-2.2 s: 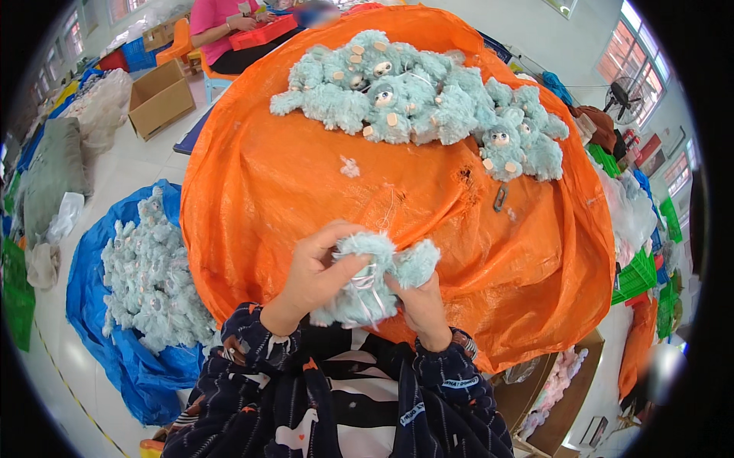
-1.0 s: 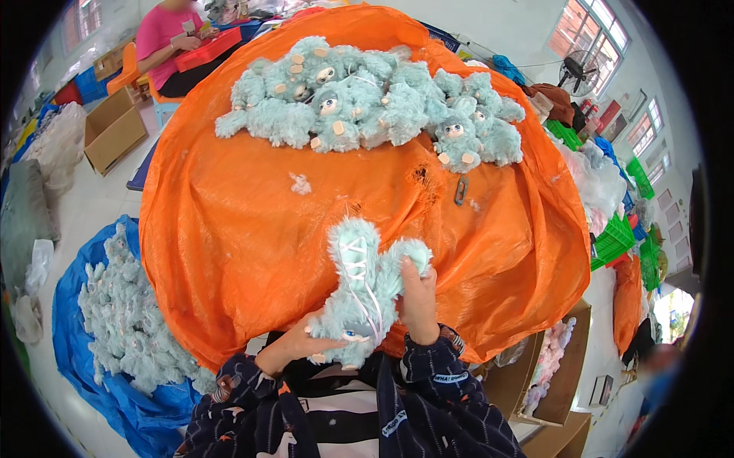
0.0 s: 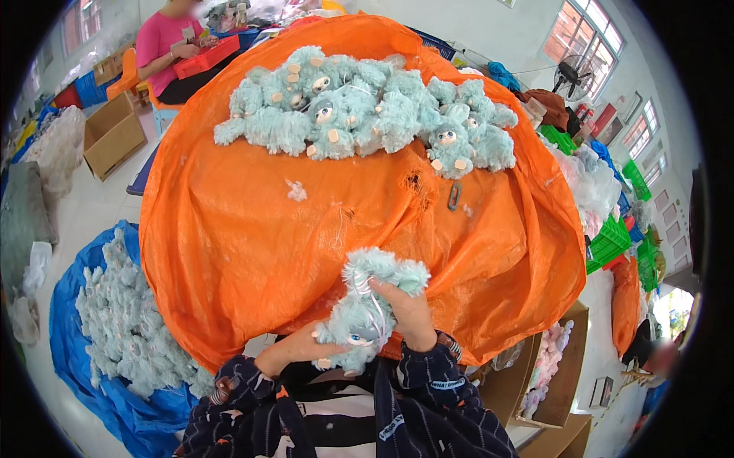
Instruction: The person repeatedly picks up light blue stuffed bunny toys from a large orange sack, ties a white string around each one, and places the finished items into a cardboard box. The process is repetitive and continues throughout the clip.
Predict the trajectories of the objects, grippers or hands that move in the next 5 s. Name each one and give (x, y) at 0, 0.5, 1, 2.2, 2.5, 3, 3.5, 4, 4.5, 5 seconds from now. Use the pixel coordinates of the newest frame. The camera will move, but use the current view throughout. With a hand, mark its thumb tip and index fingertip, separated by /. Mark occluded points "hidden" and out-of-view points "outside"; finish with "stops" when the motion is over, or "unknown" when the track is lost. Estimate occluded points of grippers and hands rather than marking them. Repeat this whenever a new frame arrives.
light blue plush bunny: (362, 315) (276, 275) (93, 320) hidden hidden hidden hidden hidden hidden hidden
light blue plush bunny: (397, 118) (397, 118) (397, 118) (338, 289) (338, 279) (331, 286) (336, 292) (348, 293) (348, 293) (313, 286)
left hand: (348, 351)/(358, 327) (288, 320)/(270, 279) (235, 290)/(261, 280) (334, 328)/(338, 297) (318, 314)/(319, 288) (324, 273)/(328, 263) (327, 287)/(333, 269) (335, 323)/(334, 284) (337, 337)/(340, 308) (286, 329)/(281, 296)
right hand: (372, 285)/(368, 271) (313, 318)/(314, 271) (390, 143)/(401, 117) (352, 257)/(349, 249) (361, 251)/(358, 248) (344, 257)/(344, 252) (328, 272)/(327, 262) (345, 267)/(350, 254) (361, 268)/(369, 253) (403, 261)/(368, 251)

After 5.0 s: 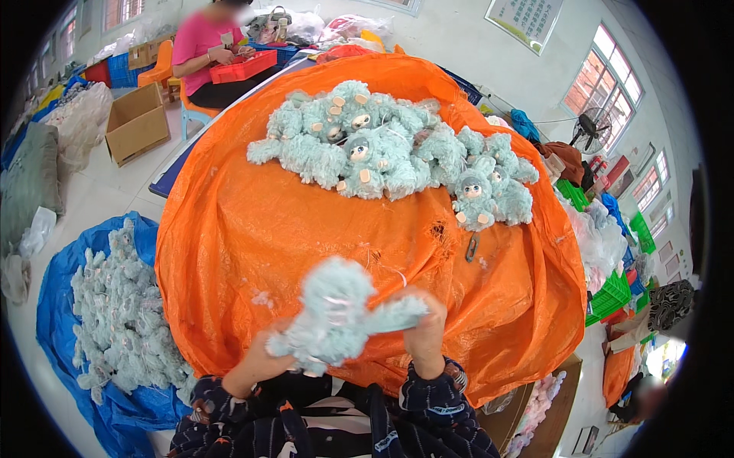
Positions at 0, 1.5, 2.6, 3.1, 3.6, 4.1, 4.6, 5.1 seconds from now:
light blue plush bunny: (369, 159) (343, 304) (355, 342) (361, 344) (399, 301) (91, 296) hidden hidden
light blue plush bunny: hidden (395, 166) (395, 166) (395, 166) (395, 166) (395, 166) (396, 172) (342, 310)
left hand: (299, 358)/(298, 325) (336, 342)/(335, 317) (345, 369)/(351, 342) (346, 371)/(352, 353) (328, 353)/(325, 315) (265, 310)/(262, 283) (322, 327)/(325, 313) (348, 340)/(353, 322)
right hand: (430, 312)/(394, 296) (384, 327)/(383, 314) (355, 324)/(357, 304) (365, 316)/(367, 304) (453, 286)/(420, 274) (394, 225)/(397, 215) (397, 200)/(407, 185) (388, 339)/(384, 325)

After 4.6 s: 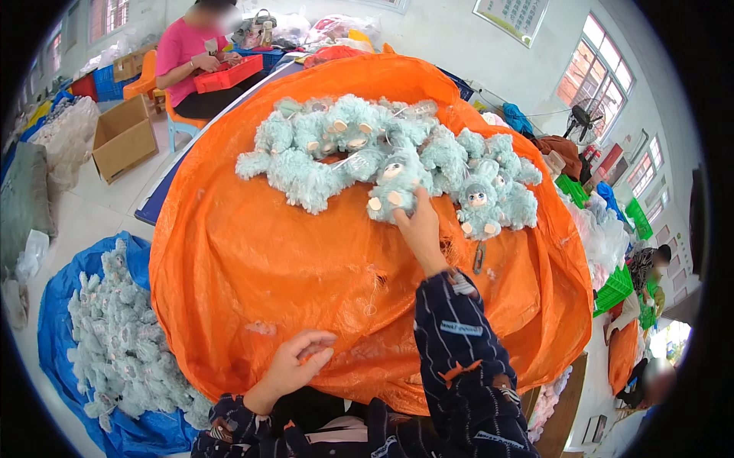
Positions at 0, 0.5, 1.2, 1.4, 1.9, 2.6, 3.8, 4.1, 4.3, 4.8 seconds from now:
light blue plush bunny: (398, 183) (350, 335) (373, 359) (378, 354) (338, 317) (326, 315) hidden hidden hidden hidden
light blue plush bunny: (299, 179) (299, 179) (299, 179) (299, 179) (299, 179) (299, 179) (311, 218) (336, 319) (346, 334) (358, 341)
left hand: (330, 353)/(332, 337) (358, 364)/(361, 343) (364, 387)/(368, 362) (363, 384)/(367, 364) (339, 350)/(340, 332) (337, 357)/(338, 338) (302, 312)/(302, 287) (344, 355)/(340, 325) (350, 370)/(348, 335) (357, 373)/(354, 338)
right hand: (399, 212)/(409, 196) (399, 359)/(394, 345) (379, 330)/(384, 313) (406, 316)/(397, 306) (381, 349)/(380, 334) (361, 359)/(363, 354) (344, 250)/(339, 240) (366, 352)/(361, 334) (388, 318)/(380, 302) (392, 322)/(396, 310)

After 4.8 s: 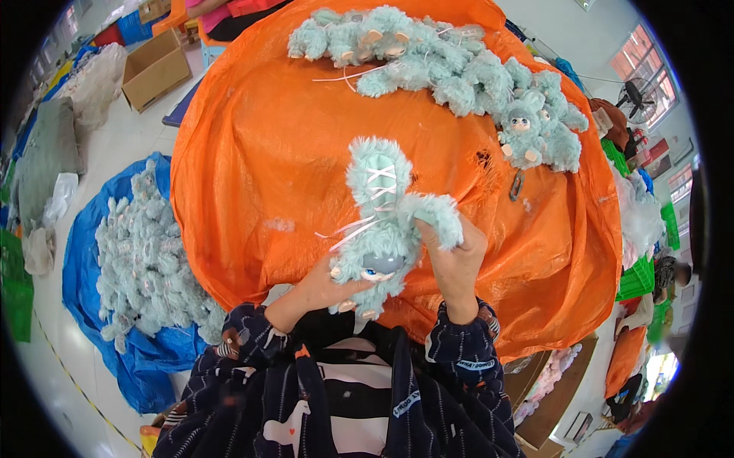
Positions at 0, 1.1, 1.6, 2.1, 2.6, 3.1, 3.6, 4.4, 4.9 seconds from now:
light blue plush bunny: (378, 246) (307, 204) (41, 184) hidden hidden hidden hidden hidden hidden
light blue plush bunny: (388, 31) (388, 31) (388, 31) (388, 31) (388, 31) (388, 31) (388, 31) (371, 162) (380, 203)
large orange sack: (397, 160) (397, 160) (397, 160) (397, 160) (416, 155) (388, 162) (395, 155) (389, 137) (389, 137)
small dark thread snips: (516, 185) (516, 185) (516, 185) (516, 188) (538, 192) (544, 187) (551, 182) stops
left hand: (373, 284)/(375, 245) (322, 245)/(321, 221) (153, 207)/(167, 139) (323, 167)/(327, 153) (336, 161)/(318, 169) (338, 224)/(327, 222) (336, 208)/(333, 205) (361, 172)/(377, 171) (371, 210)/(378, 186)
right hand: (418, 224)/(423, 212) (353, 278)/(355, 252) (446, 229)/(438, 215) (511, 200)/(519, 196) (541, 201)/(539, 200) (549, 183)/(554, 176) (372, 109)/(364, 73) (391, 216)/(377, 207) (399, 176)/(391, 169)

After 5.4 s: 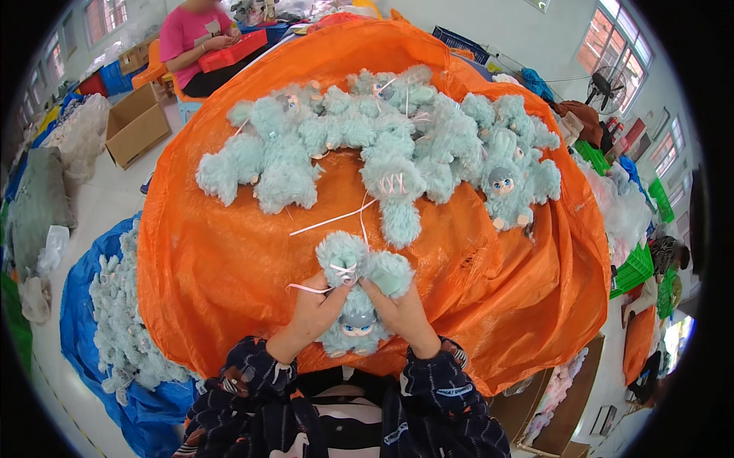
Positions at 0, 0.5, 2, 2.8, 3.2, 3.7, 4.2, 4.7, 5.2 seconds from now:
light blue plush bunny: (358, 300) (374, 312) (315, 275) (294, 266) (259, 261) (253, 275) (210, 286) hidden hidden
light blue plush bunny: (390, 158) (390, 158) (390, 158) (390, 158) (390, 158) (390, 158) (390, 158) (378, 173) (323, 297)
left hand: (349, 285)/(353, 274) (342, 350)/(356, 301) (331, 309)/(332, 279) (325, 299)/(325, 278) (280, 289)/(283, 259) (292, 279)/(288, 258) (203, 277)/(224, 258) (256, 299)/(248, 265) (328, 307)/(337, 284)
right hand: (364, 284)/(364, 267) (397, 260)/(399, 241) (364, 314)/(366, 303) (354, 308)/(358, 303) (362, 295)/(364, 293) (328, 319)/(332, 299) (312, 331)/(306, 300) (379, 219)/(381, 206) (412, 309)/(416, 260)

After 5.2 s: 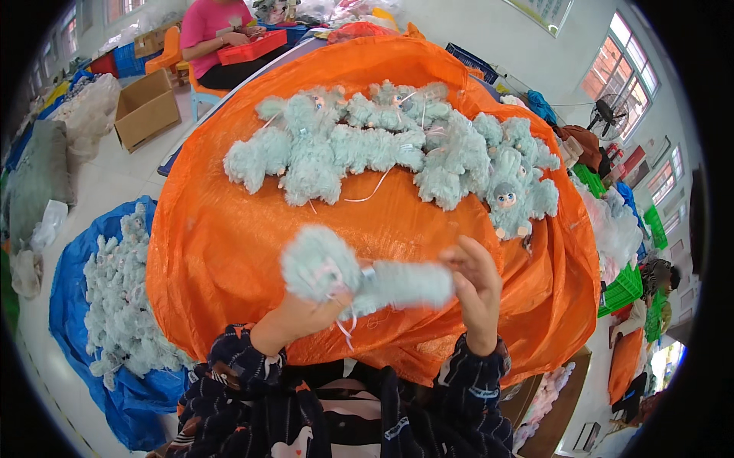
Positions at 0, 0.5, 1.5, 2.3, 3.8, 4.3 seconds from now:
light blue plush bunny: (350, 284) (367, 309) (410, 288) (343, 253) hidden hidden
light blue plush bunny: (310, 158) (310, 158) (310, 158) (310, 158) (296, 174) (321, 262)
left hand: (355, 293)/(364, 272) (355, 282)/(361, 270) (360, 342)/(367, 282) (349, 295)/(353, 272) (275, 261)/(283, 247) (341, 303)/(341, 270)
right hand: (432, 296)/(437, 254) (378, 292)/(378, 277) (451, 255)/(445, 251) (375, 295)/(377, 283) (329, 214)/(332, 188) (395, 289)/(385, 273)

